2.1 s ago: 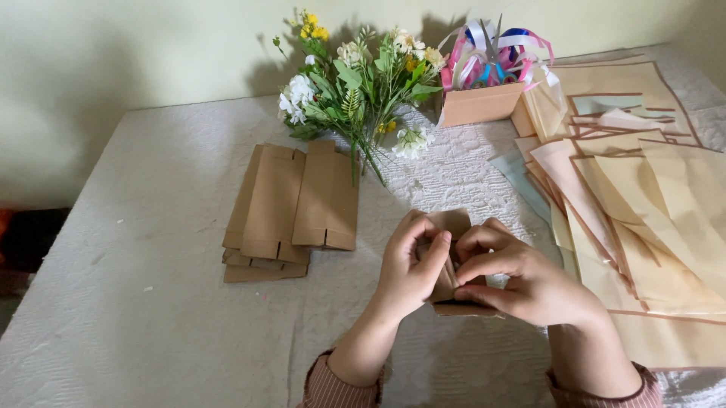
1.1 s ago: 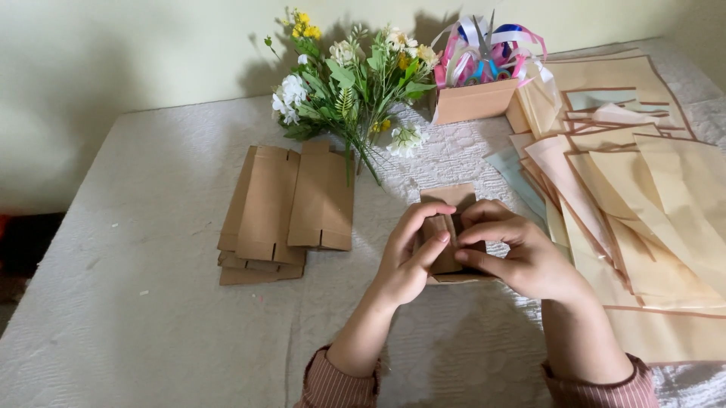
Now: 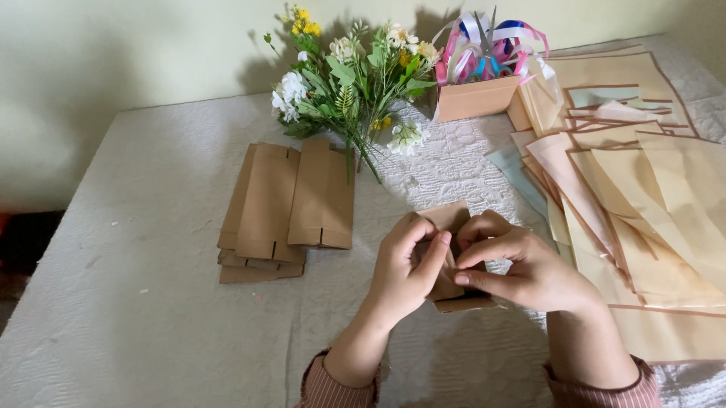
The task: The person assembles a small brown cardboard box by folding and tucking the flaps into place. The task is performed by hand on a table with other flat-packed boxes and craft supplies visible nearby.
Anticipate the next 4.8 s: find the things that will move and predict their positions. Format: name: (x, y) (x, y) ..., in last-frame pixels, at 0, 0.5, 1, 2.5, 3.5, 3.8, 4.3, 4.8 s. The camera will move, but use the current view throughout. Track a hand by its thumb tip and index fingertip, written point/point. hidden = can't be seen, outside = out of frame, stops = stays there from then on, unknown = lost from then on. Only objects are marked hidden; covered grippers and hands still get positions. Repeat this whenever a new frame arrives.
small brown cardboard box: (453, 261) (454, 259) (453, 259) (452, 249) (454, 259) (456, 269) (457, 270) (458, 279)
left hand: (445, 232)/(441, 246) (453, 239)/(453, 222) (452, 244)/(451, 217) (450, 253)/(448, 216) (447, 255)/(454, 252) (457, 289)/(462, 255) (458, 290)/(461, 255) (456, 307)/(461, 265)
right hand: (456, 280)/(449, 279) (470, 283)/(462, 243) (473, 283)/(465, 245) (478, 267)/(464, 216) (470, 257)/(468, 238) (472, 284)/(466, 246) (475, 288)/(466, 249) (479, 296)/(467, 256)

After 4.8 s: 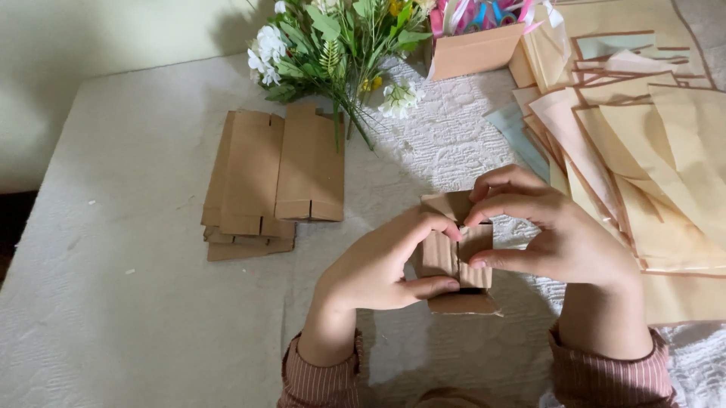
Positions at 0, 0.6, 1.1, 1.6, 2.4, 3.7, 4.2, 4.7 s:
small brown cardboard box: (456, 254) (456, 255) (451, 254) (447, 248) (455, 238) (453, 213) stops
left hand: (454, 284)/(460, 239) (450, 280)/(459, 235) (441, 276)/(450, 224) (438, 269)/(445, 220) (454, 301)/(454, 210) (437, 206)/(431, 207) (440, 207)/(439, 212) (442, 211)/(431, 230)
right hand: (479, 272)/(466, 229) (478, 276)/(465, 231) (472, 278)/(462, 234) (470, 283)/(464, 225) (478, 276)/(466, 204) (501, 210)/(493, 210) (503, 192)/(494, 211) (498, 214)/(500, 224)

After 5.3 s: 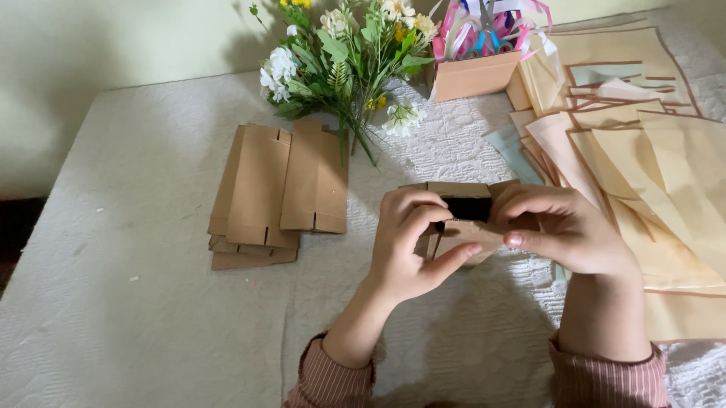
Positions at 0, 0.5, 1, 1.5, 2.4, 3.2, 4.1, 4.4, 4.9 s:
small brown cardboard box: (461, 222) (461, 269) (455, 249) (462, 264) (464, 250) (464, 235) (473, 237) (472, 230) (459, 235)
left hand: (478, 246)/(451, 223) (441, 304)/(424, 276) (436, 271)/(422, 187) (459, 272)/(476, 217) (453, 245)/(455, 233) (441, 246)/(458, 222) (444, 238)/(461, 218) (464, 249)/(449, 219) (484, 277)/(453, 209)
right hand: (506, 242)/(501, 231) (522, 326)/(487, 219) (456, 282)/(460, 214) (526, 268)/(481, 228) (480, 258)/(476, 230) (488, 246)/(494, 210) (496, 237)/(485, 210) (495, 217)/(489, 208) (486, 259)/(474, 234)

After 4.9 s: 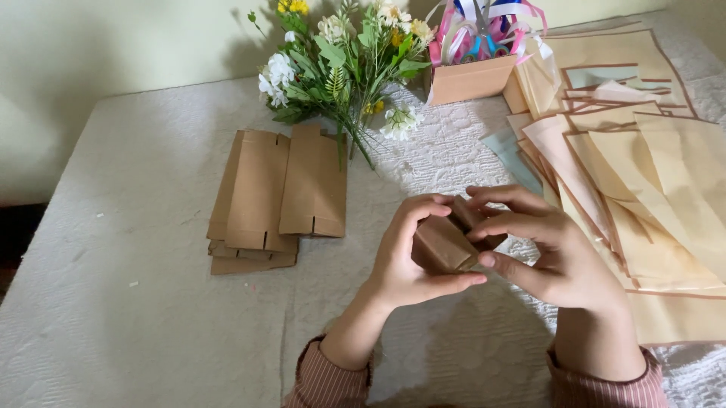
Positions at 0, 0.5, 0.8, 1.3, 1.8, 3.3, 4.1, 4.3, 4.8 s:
small brown cardboard box: (454, 238) (449, 237) (447, 251) (453, 253) (458, 247) (455, 241) stops
left hand: (479, 280)/(447, 213) (462, 268)/(453, 215) (439, 237)/(434, 240) (446, 236)/(439, 240) (460, 275)/(453, 232) (443, 259)/(438, 210) (454, 261)/(438, 216) (446, 258)/(434, 213) (446, 258)/(439, 215)
right hand: (480, 262)/(469, 237) (471, 258)/(463, 251) (452, 272)/(451, 263) (458, 277)/(463, 259) (456, 276)/(472, 261) (460, 238)/(466, 209) (461, 251)/(463, 217) (465, 254)/(458, 217) (469, 257)/(456, 212)

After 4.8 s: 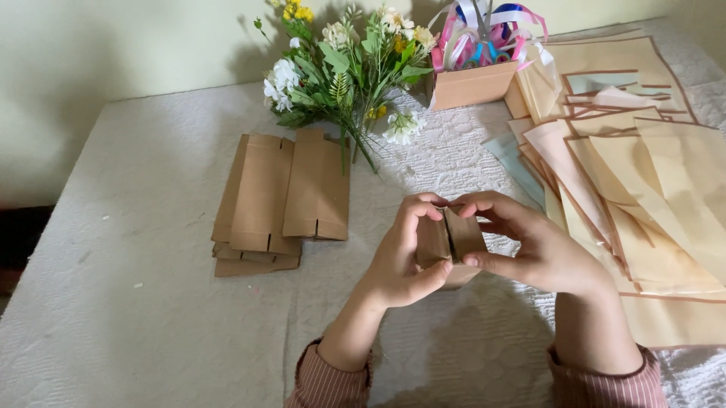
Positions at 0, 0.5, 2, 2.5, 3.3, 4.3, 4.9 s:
small brown cardboard box: (450, 243) (449, 243) (448, 246) (449, 248) (455, 253) (465, 263) (458, 260)
left hand: (446, 261)/(438, 219) (441, 252)/(436, 219) (457, 269)/(440, 208) (451, 282)/(439, 212) (427, 269)/(416, 220) (435, 286)/(427, 291) (420, 291)/(406, 299)
right hand: (468, 261)/(455, 216) (476, 256)/(458, 217) (455, 257)/(440, 219) (467, 284)/(453, 215) (489, 281)/(482, 252) (502, 301)/(470, 258) (505, 285)/(491, 222)

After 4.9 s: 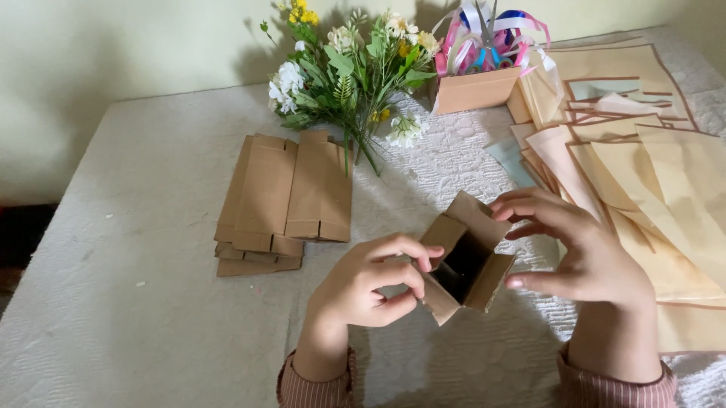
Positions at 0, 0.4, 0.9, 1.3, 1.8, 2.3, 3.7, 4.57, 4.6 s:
small brown cardboard box: (462, 258) (464, 260) (457, 249) (463, 257) (461, 248) (469, 251) (464, 253) (451, 244) (451, 244)
left hand: (424, 288)/(411, 296) (437, 298)/(424, 305) (444, 287)/(445, 285) (454, 308)/(460, 309) (458, 288)/(454, 264) (458, 289)/(455, 284) (455, 289)/(448, 283) (463, 256)/(439, 252) (463, 255)/(438, 247)
right hand: (508, 284)/(495, 222) (487, 249)/(494, 222) (479, 225)/(465, 216) (476, 227)/(469, 228) (473, 256)/(462, 216) (484, 229)/(467, 217) (478, 229)/(463, 223) (476, 217)/(457, 208) (477, 216)/(458, 211)

